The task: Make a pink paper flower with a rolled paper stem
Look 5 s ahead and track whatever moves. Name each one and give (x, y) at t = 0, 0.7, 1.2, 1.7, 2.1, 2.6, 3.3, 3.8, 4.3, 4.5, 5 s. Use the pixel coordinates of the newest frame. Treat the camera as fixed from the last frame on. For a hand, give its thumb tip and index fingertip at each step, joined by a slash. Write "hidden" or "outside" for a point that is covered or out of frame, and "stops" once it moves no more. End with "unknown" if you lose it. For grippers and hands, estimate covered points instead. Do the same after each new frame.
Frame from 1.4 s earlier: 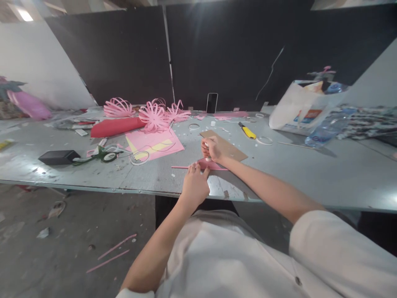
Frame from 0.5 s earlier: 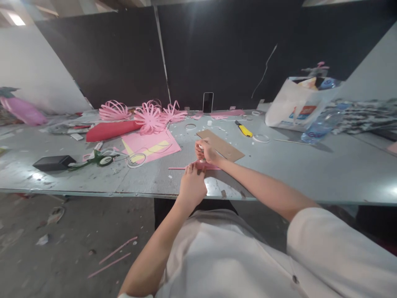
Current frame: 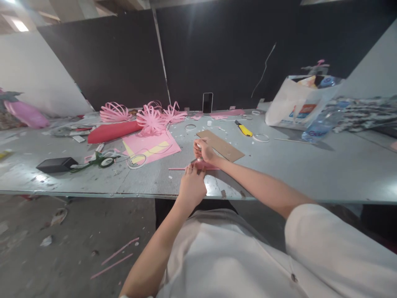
green and white glue stick: (199, 151) (201, 154) (201, 151) (204, 149) (204, 150) (203, 152) (204, 155) (219, 135) (243, 130) (247, 123) (256, 132)
right hand: (194, 142)/(203, 148) (194, 144)/(204, 149) (196, 143)/(205, 148) (196, 141)/(206, 147) (196, 142)/(205, 148) (195, 144)/(205, 149) (196, 143)/(206, 149) (217, 117)/(220, 129) (244, 112)/(249, 123) (250, 124)/(256, 125) (246, 136)/(253, 136)

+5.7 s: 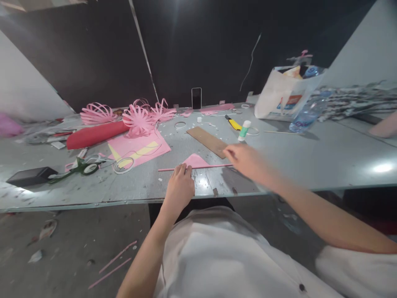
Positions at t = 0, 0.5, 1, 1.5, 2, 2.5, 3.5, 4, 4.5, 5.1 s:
rolled pink paper stem: (197, 165) (196, 164) (195, 163) (195, 161) (195, 159) (195, 158) (195, 156) stops
left hand: (189, 178)/(192, 169) (190, 175)/(192, 166) (185, 172)/(186, 167) (186, 170)/(183, 160) (186, 166)/(183, 156) (186, 163)/(182, 152) (187, 156)/(184, 147) (187, 155)/(185, 147) unknown
right hand: (225, 152)/(227, 159) (200, 177)/(198, 165) (197, 176)/(200, 161) (195, 171)/(198, 157) (195, 167)/(197, 153) (193, 165)/(197, 150) (190, 160)/(197, 145) stops

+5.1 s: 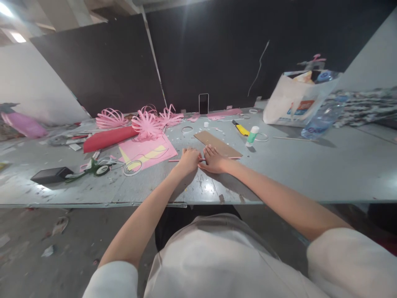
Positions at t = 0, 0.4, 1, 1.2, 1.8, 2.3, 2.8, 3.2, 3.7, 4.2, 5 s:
rolled pink paper stem: (203, 160) (202, 157) (202, 152) (202, 152) (204, 148) (206, 145) (207, 143) (207, 141) (203, 142) (209, 143) (210, 141)
left hand: (201, 159)/(200, 161) (198, 158)/(197, 159) (198, 153)/(200, 155) (198, 154)/(201, 154) (196, 156)/(203, 149) (196, 156)/(204, 144) (200, 152)/(198, 154) (197, 149)/(191, 161) (190, 147)/(191, 144) (199, 157)/(200, 153) (194, 158)/(202, 147)
right hand: (197, 165)/(203, 151) (204, 158)/(201, 152) (206, 150)/(206, 153) (206, 150)/(206, 153) (206, 147)/(207, 151) (208, 145)/(207, 148) (210, 143)/(210, 148) (210, 141)/(208, 144) (211, 142)/(209, 145) (213, 139)/(211, 142) (214, 136)/(211, 138)

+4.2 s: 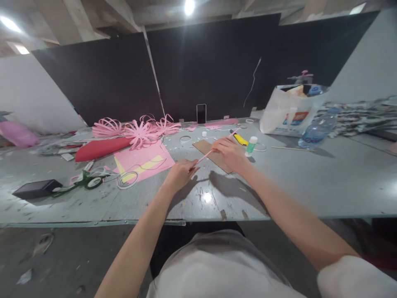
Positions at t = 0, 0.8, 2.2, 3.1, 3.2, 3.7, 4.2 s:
rolled pink paper stem: (208, 153) (208, 151) (209, 141) (209, 136) (210, 136) (207, 137) (209, 140)
left hand: (197, 168)/(199, 163) (192, 169)/(200, 158) (194, 162)/(195, 163) (194, 160)/(195, 161) (194, 160)/(196, 163) (193, 160)/(194, 167) (192, 163)/(194, 170)
right hand: (212, 149)/(210, 153) (213, 147)/(209, 148) (204, 162)/(192, 153) (207, 164)/(191, 151) (208, 164)/(191, 151) (210, 158)/(199, 141) (216, 154)/(203, 139)

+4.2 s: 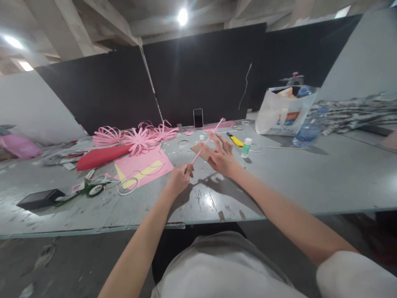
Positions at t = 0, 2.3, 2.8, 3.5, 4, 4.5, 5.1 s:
rolled pink paper stem: (205, 143) (230, 158) (236, 157) (222, 148) (203, 145) (199, 145) (209, 145)
pink looped paper flower: (141, 140) (141, 140) (145, 137) (149, 131) (154, 122) (161, 124) (175, 128)
left hand: (190, 166)/(193, 173) (136, 143)/(131, 143) (141, 144)/(136, 145) (144, 136)/(143, 139) (159, 133)/(157, 136) (167, 137)/(167, 141) (178, 136)/(177, 140)
right hand: (213, 157)/(199, 143) (215, 139)/(224, 151) (225, 145)/(231, 155) (209, 140)/(206, 150) (186, 136)/(186, 148) (190, 140)/(191, 153) (203, 142)/(204, 157)

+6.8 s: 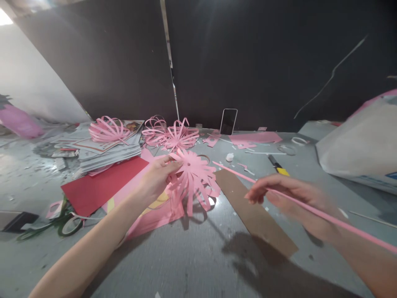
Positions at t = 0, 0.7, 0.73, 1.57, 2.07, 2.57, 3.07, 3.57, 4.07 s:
rolled pink paper stem: (292, 199) (295, 198) (295, 198) (312, 233) (307, 258) (287, 246) (293, 239) (296, 242) (290, 243)
pink looped paper flower: (191, 178) (187, 175) (187, 175) (185, 176) (184, 177) (168, 181) stops
left hand: (187, 163)/(183, 166) (176, 156)/(174, 159) (176, 156)/(174, 159) unknown
right hand: (267, 190)/(252, 193) (270, 193)/(255, 190) (269, 193)/(255, 189) (268, 213)/(253, 211) (288, 247)/(268, 232) (278, 227)/(260, 220) (285, 222)/(264, 212) (285, 220)/(264, 210) (293, 223)/(262, 209)

